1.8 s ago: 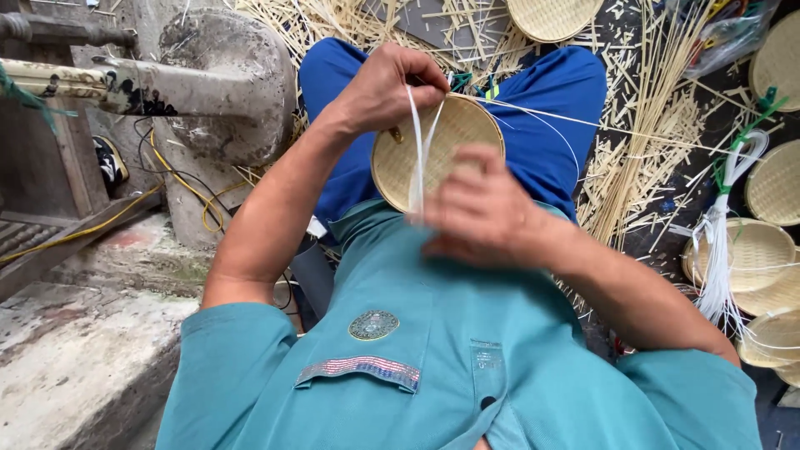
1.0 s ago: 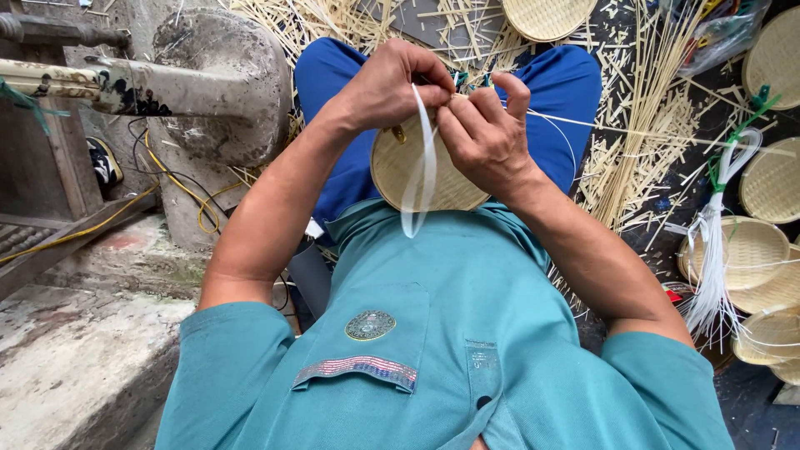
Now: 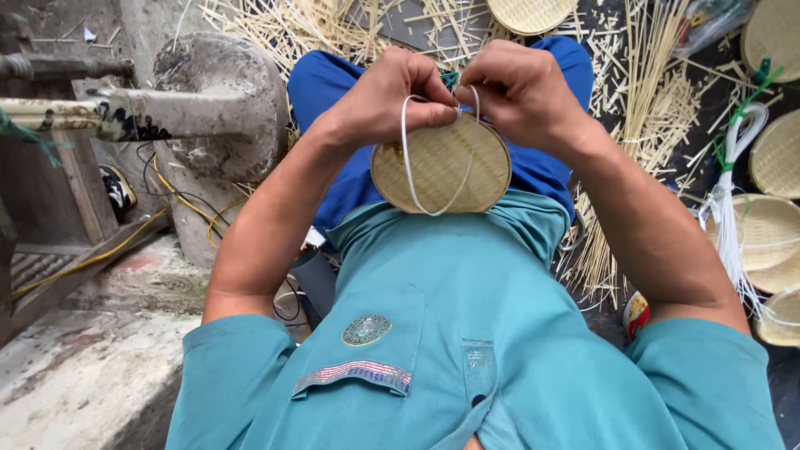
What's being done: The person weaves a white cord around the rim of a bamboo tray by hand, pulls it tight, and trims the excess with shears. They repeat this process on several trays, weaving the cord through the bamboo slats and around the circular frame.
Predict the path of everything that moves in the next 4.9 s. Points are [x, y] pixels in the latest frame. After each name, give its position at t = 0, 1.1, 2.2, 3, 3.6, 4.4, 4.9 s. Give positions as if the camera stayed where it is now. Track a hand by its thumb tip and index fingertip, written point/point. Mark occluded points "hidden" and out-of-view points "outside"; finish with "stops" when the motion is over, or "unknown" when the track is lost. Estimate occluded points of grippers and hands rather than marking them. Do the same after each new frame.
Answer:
round woven bamboo tray: [441, 162] [466, 128] [463, 142] [442, 107] [451, 100] [461, 126] [471, 131]
white binding cord: [434, 212] [453, 221] [450, 233] [472, 182] [453, 146] [467, 184] [460, 171]
left hand: [449, 117]/[442, 109] [467, 147]/[447, 144] [455, 167]/[445, 165] [434, 145]/[425, 144] [453, 151]/[444, 149] [448, 157]/[439, 156] [449, 163]/[442, 160]
right hand: [463, 94]/[467, 92] [490, 135]/[492, 141] [487, 148]/[486, 149] [508, 204]/[507, 201] [473, 159]/[482, 138] [490, 201]/[493, 193] [468, 175]/[477, 167]

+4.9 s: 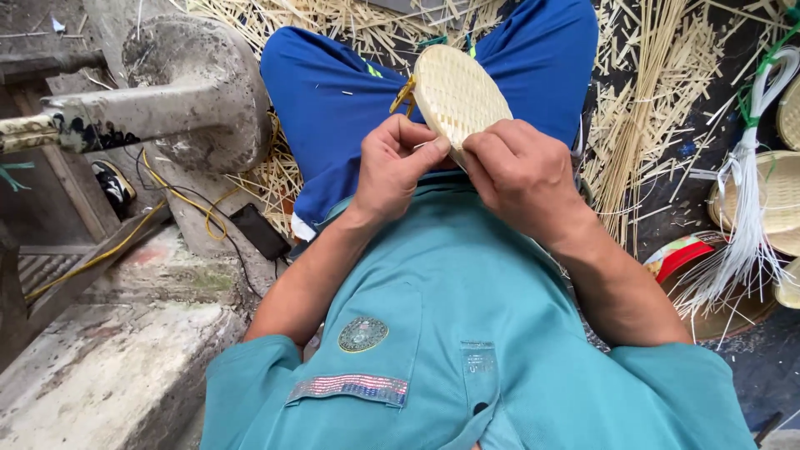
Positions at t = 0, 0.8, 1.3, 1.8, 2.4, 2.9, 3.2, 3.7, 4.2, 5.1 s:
round woven bamboo tray: [462, 103] [473, 112] [490, 123] [474, 140] [463, 131] [466, 121] [464, 121] [464, 124] stops
white binding cord: [452, 150] [472, 77] [486, 22] [472, 50] [480, 43] [532, 45] [530, 45] [516, 46] [491, 33] [479, 41]
left hand: [440, 140]/[433, 136] [462, 139]/[485, 114] [449, 75]/[465, 34] [441, 71]/[455, 69] [433, 69]/[438, 64] [425, 86]/[443, 58] [425, 90]/[443, 60] [429, 80]/[450, 56] [439, 78]/[460, 64] [459, 67]/[462, 63]
right hand: [460, 157]/[468, 148] [531, 152]/[539, 137] [550, 65]/[543, 46] [537, 33]/[528, 4] [493, 64]/[501, 57] [462, 62]/[450, 71] [458, 64]/[449, 73] [459, 66]/[451, 76] [508, 58]/[521, 58] [488, 62]/[486, 60]

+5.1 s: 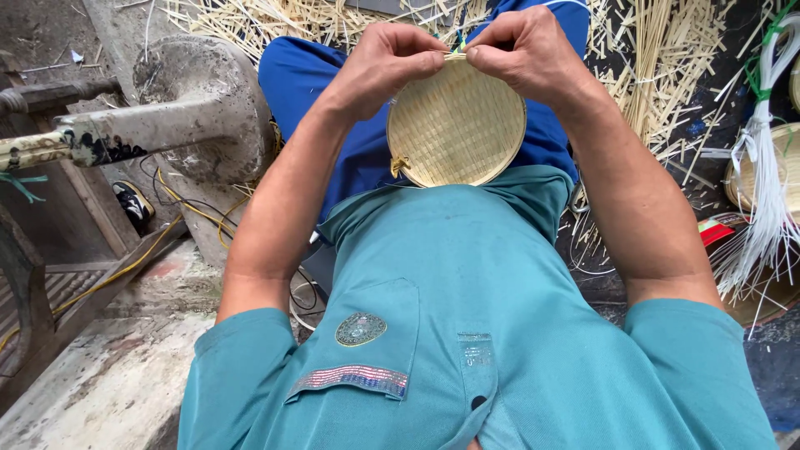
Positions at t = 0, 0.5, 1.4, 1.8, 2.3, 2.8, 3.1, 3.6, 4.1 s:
white binding cord: [460, 34] [452, 25] [455, 41] [475, 53] [610, 54] [476, 215] [454, 221] [464, 228] [477, 222]
right hand: [471, 54]/[470, 52] [459, 47]/[464, 43] [466, 35]/[464, 30] [476, 22]/[474, 12] unknown

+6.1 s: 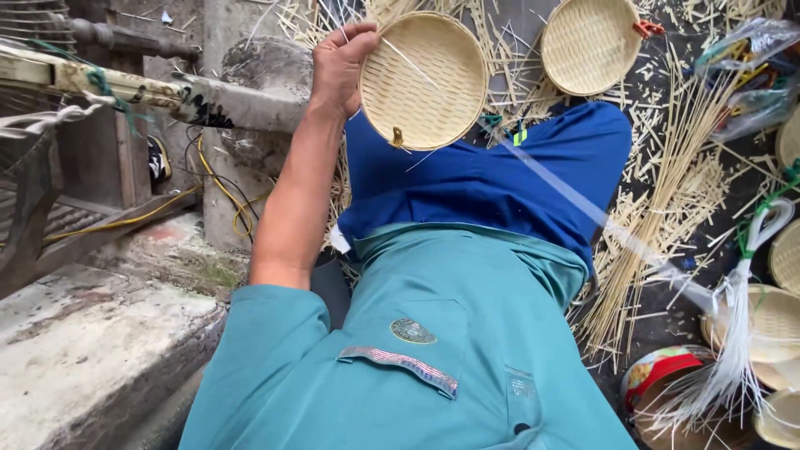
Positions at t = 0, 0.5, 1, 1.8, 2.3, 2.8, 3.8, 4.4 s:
round woven bamboo tray: [422, 81] [485, 156] [517, 206] [520, 165] [450, 108] [488, 164] [491, 183] [484, 188]
white binding cord: [588, 209] [559, 289] [638, 186] [582, 102] [567, 173] [625, 233] [603, 169] [508, 144]
left hand: [373, 39]/[372, 30] [480, 102]/[488, 90] [526, 176]/[536, 155] [513, 116]/[517, 109] [415, 55]/[415, 49] [496, 109]/[496, 101] [497, 125]/[503, 82] [497, 137]/[497, 127]

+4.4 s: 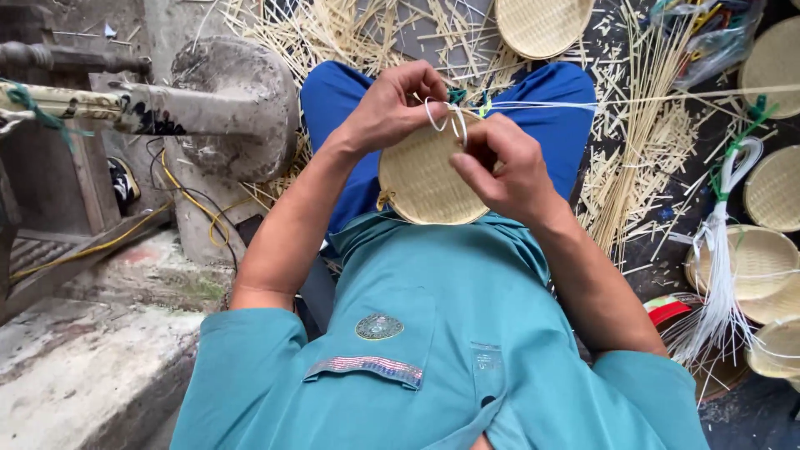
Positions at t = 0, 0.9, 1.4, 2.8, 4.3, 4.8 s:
round woven bamboo tray: [440, 166] [452, 172] [449, 169] [448, 175] [479, 182] [474, 175]
white binding cord: [455, 117] [508, 111] [494, 116] [483, 121] [529, 82] [602, 109]
left hand: [444, 111]/[442, 101] [463, 120]/[459, 118] [459, 116]/[457, 114] [458, 119]/[464, 110] [503, 152]/[505, 105] [479, 139]/[485, 125]
right hand: [454, 154]/[459, 137] [484, 120]/[492, 115] [474, 122]/[478, 116] [445, 171]/[452, 168] [499, 133]/[494, 136] [666, 90]/[666, 90]

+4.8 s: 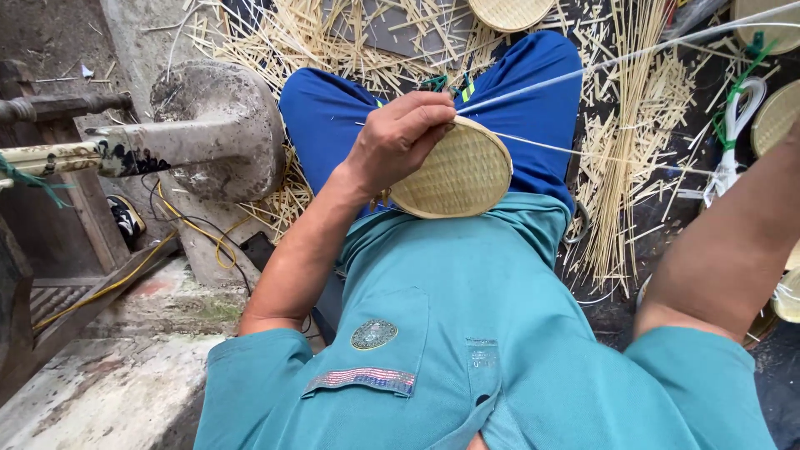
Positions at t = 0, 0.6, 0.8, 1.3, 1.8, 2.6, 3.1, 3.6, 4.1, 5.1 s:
round woven bamboo tray: [450, 166] [448, 168] [452, 132] [459, 156] [457, 148] stops
white binding cord: [575, 74] [462, 97] [424, 52] [452, 76] [462, 70] [424, 83] [416, 95] [417, 89] [423, 86] [443, 85]
left hand: [450, 128]/[451, 113] [441, 125]/[441, 113] [408, 108]/[416, 73] [424, 105]/[435, 99] [425, 104]/[435, 98] [419, 125]/[430, 95] [416, 133]/[430, 100] [418, 130]/[430, 100] [415, 128]/[431, 108] [427, 108]/[434, 101]
right hand: [645, 40]/[647, 39] [476, 99]/[484, 99] [533, 60]/[532, 44] [496, 76]/[490, 63] [480, 92]/[482, 86] [442, 103]/[438, 112] [438, 107]/[435, 116] [440, 107]/[435, 114] [435, 106]/[433, 116] [463, 94]/[479, 90]

